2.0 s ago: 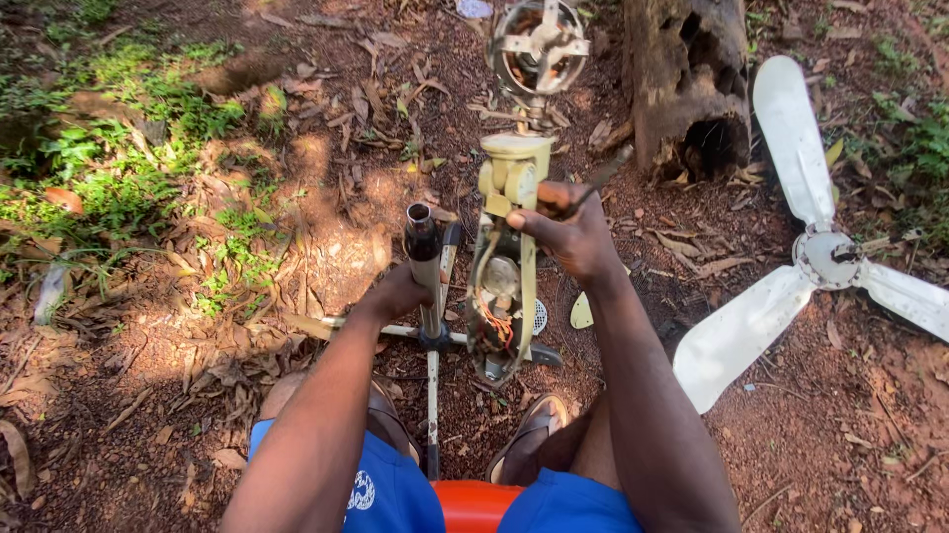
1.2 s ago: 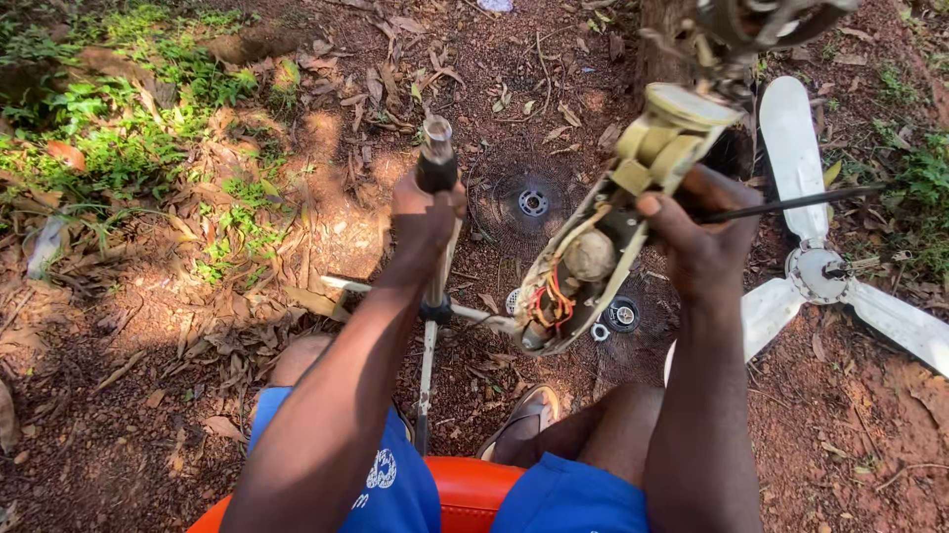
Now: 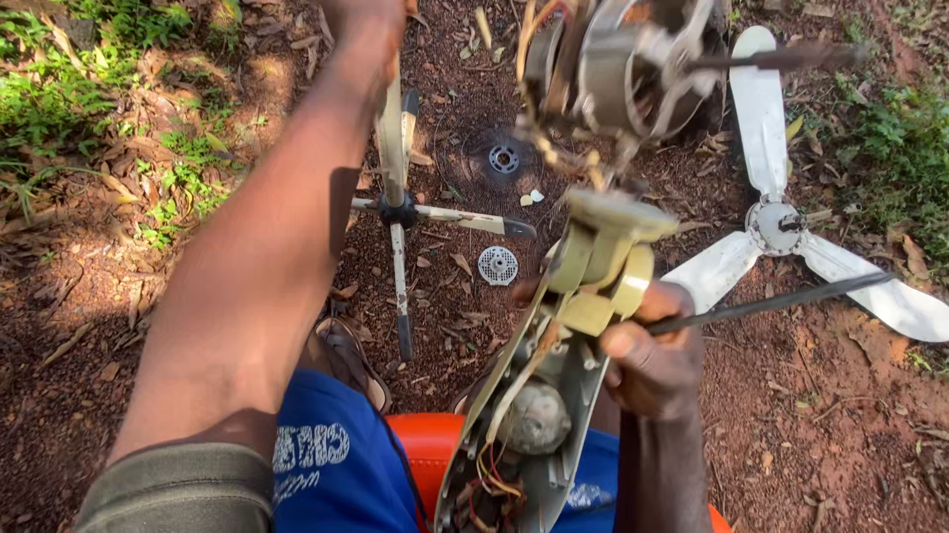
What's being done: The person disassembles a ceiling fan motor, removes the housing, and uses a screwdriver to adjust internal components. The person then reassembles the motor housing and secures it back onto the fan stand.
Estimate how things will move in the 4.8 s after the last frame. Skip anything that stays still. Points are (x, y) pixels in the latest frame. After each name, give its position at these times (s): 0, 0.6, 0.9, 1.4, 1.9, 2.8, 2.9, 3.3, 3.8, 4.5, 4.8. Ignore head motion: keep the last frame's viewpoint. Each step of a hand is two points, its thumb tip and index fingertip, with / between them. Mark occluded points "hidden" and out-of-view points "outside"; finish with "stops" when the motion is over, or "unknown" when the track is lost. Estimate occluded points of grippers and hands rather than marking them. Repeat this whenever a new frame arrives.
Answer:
fan motor with cream housing: (596, 281) (592, 179) (608, 131) (543, 183) (560, 172) outside outside outside outside stops
fan stand with cross base: (397, 211) (411, 238) (397, 232) (402, 260) stops
black and yellow screwdriver: (727, 314) (726, 252) (733, 202) (628, 242) (695, 252) outside outside hidden hidden outside outside
right hand: (611, 337)/(574, 303) (589, 213)/(597, 153) (603, 180)/(602, 171) (533, 227)/(539, 204) (542, 232)/(542, 161) outside outside outside outside outside outside

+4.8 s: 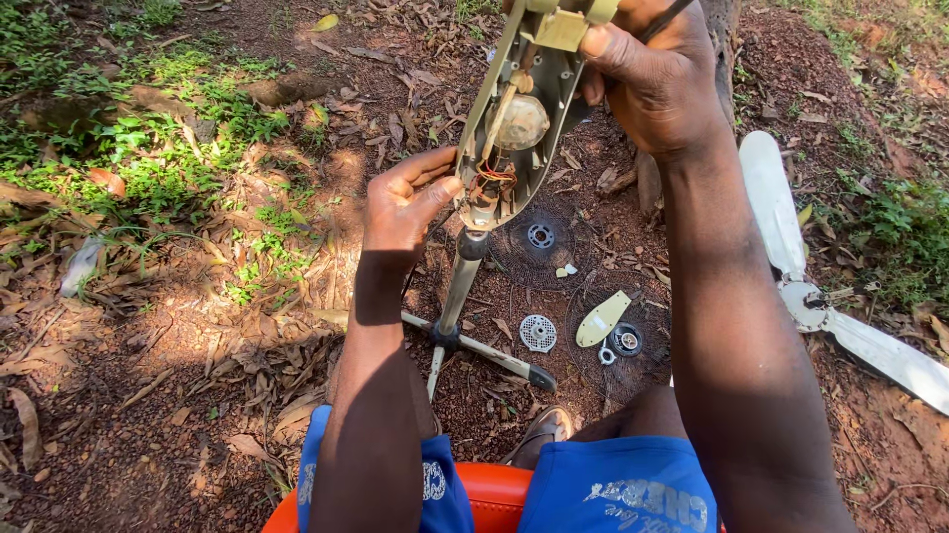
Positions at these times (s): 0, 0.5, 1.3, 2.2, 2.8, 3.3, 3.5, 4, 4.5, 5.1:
fan motor with cream housing: (549, 52) (555, 63) (535, 54) (531, 46) (534, 66) (527, 66) (524, 53) (529, 69) (529, 69) (523, 54)
black and yellow screwdriver: (667, 15) (664, 36) (619, 74) (609, 77) (552, 218) (536, 222) (531, 215) (516, 357) (505, 318) (708, 231)
left hand: (456, 184)/(453, 150) (464, 184)/(460, 152) (441, 202)/(437, 181) (435, 211)/(433, 190) (443, 201)/(433, 167) (436, 201)/(430, 171) (434, 216)/(429, 188) (401, 210)/(403, 179) outside outside
right hand: (594, 39)/(574, 41) (597, 41)/(578, 46) (549, 62)/(523, 20) (546, 81)/(525, 43) (516, 200)/(519, 161) (509, 205)/(517, 169) (507, 205)/(515, 168) (501, 333)/(493, 337) (512, 300)/(502, 291) (694, 329)/(709, 216)

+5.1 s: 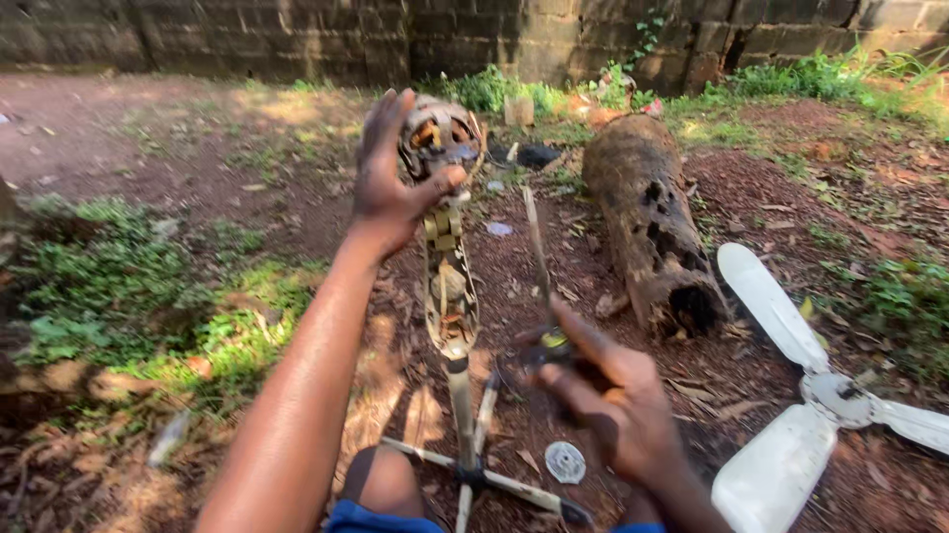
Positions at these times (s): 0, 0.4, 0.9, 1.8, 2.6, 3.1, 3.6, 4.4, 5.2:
fan motor with cream housing: (442, 230) (450, 240) (458, 245) (448, 247) stops
black and yellow screwdriver: (547, 303) (575, 187) (592, 179) (618, 149) (592, 132) (590, 137) (583, 145) (590, 129) (586, 141)
left hand: (456, 168)/(414, 97) (432, 138)/(445, 115) (462, 154)/(456, 123) (479, 152)/(458, 114) (485, 166)/(470, 108) (486, 167)/(453, 101) (484, 162)/(463, 102) (485, 172)/(470, 119) (491, 173)/(462, 129)
right hand: (554, 366)/(551, 295) (609, 239)/(606, 178) (615, 203)/(610, 174) (667, 163)/(674, 150) (661, 102)/(653, 122) (658, 112)/(636, 126) (644, 125)/(622, 139) (653, 105)/(656, 102) (644, 106)/(635, 126)

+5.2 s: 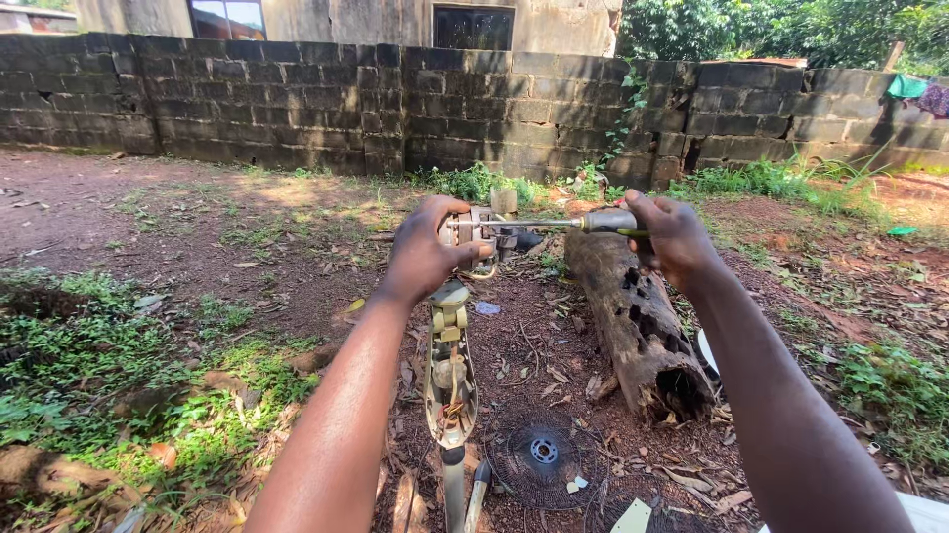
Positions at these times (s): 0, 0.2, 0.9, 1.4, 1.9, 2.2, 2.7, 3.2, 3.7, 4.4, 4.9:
right hand: (631, 195)/(623, 212) (637, 195)/(626, 207) (631, 201)/(647, 178) (629, 205)/(636, 186) (622, 213)/(624, 187) (630, 197)/(632, 184) (626, 219)/(633, 192) (632, 221)/(621, 222) (639, 219)/(635, 207) (630, 205)/(634, 207) (631, 208)/(633, 202)

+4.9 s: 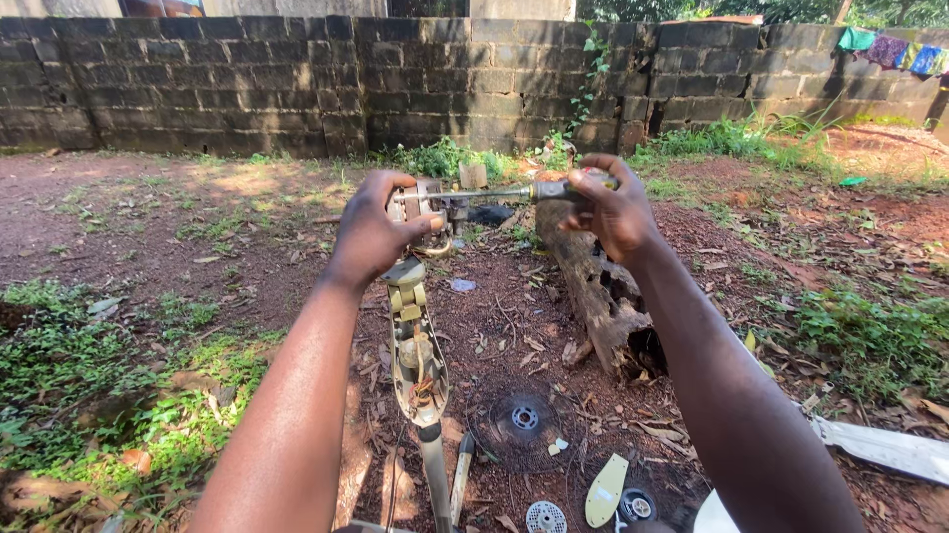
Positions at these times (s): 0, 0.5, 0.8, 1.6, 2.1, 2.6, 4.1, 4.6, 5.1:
left hand: (443, 227)/(415, 189) (442, 225)/(414, 184) (443, 222)/(416, 180) (437, 218)/(409, 176) (434, 225)/(410, 173) (416, 238)/(415, 171) (431, 231)/(408, 166) (428, 228)/(404, 162) (433, 228)/(381, 136)
right hand: (581, 174)/(585, 168) (577, 179)/(584, 168) (576, 183)/(585, 160) (581, 184)/(587, 161) (575, 162)/(573, 181) (578, 163)/(577, 171) (581, 155)/(575, 155) (582, 157)/(584, 143) (576, 165)/(578, 156)

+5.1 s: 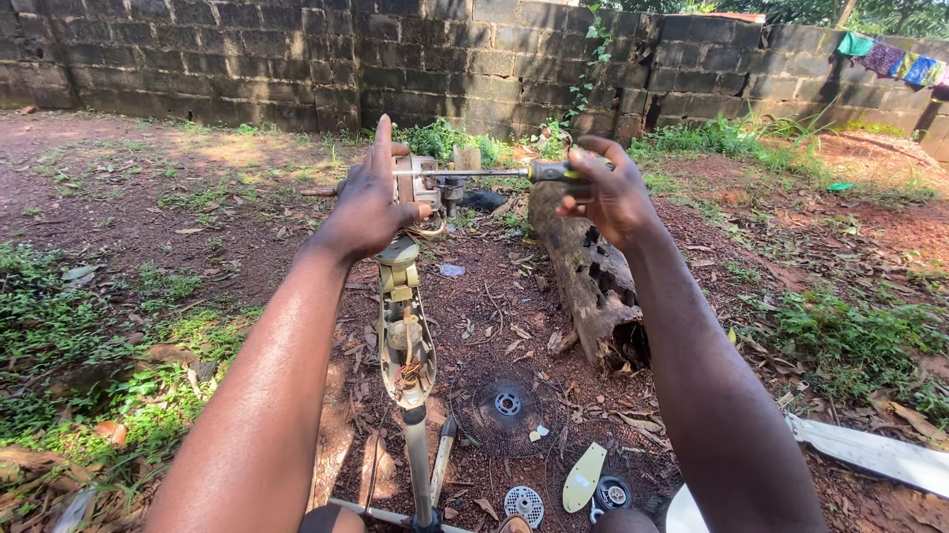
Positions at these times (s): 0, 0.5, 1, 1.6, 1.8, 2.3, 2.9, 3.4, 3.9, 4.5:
left hand: (433, 211)/(384, 114) (432, 210)/(394, 117) (434, 211)/(394, 118) (432, 207)/(390, 114) (429, 209)/(391, 114) (431, 210)/(396, 118) (434, 210)/(405, 123) (431, 209)/(407, 132) (430, 210)/(402, 133) (427, 207)/(380, 111)
right hand: (580, 155)/(582, 146) (579, 162)/(580, 141) (583, 162)/(579, 154) (581, 141)/(586, 143) (584, 149)/(584, 129) (573, 138)/(583, 135) (574, 145)/(577, 160) (574, 159)/(577, 143) (583, 140)/(579, 145) (580, 135)/(578, 128)

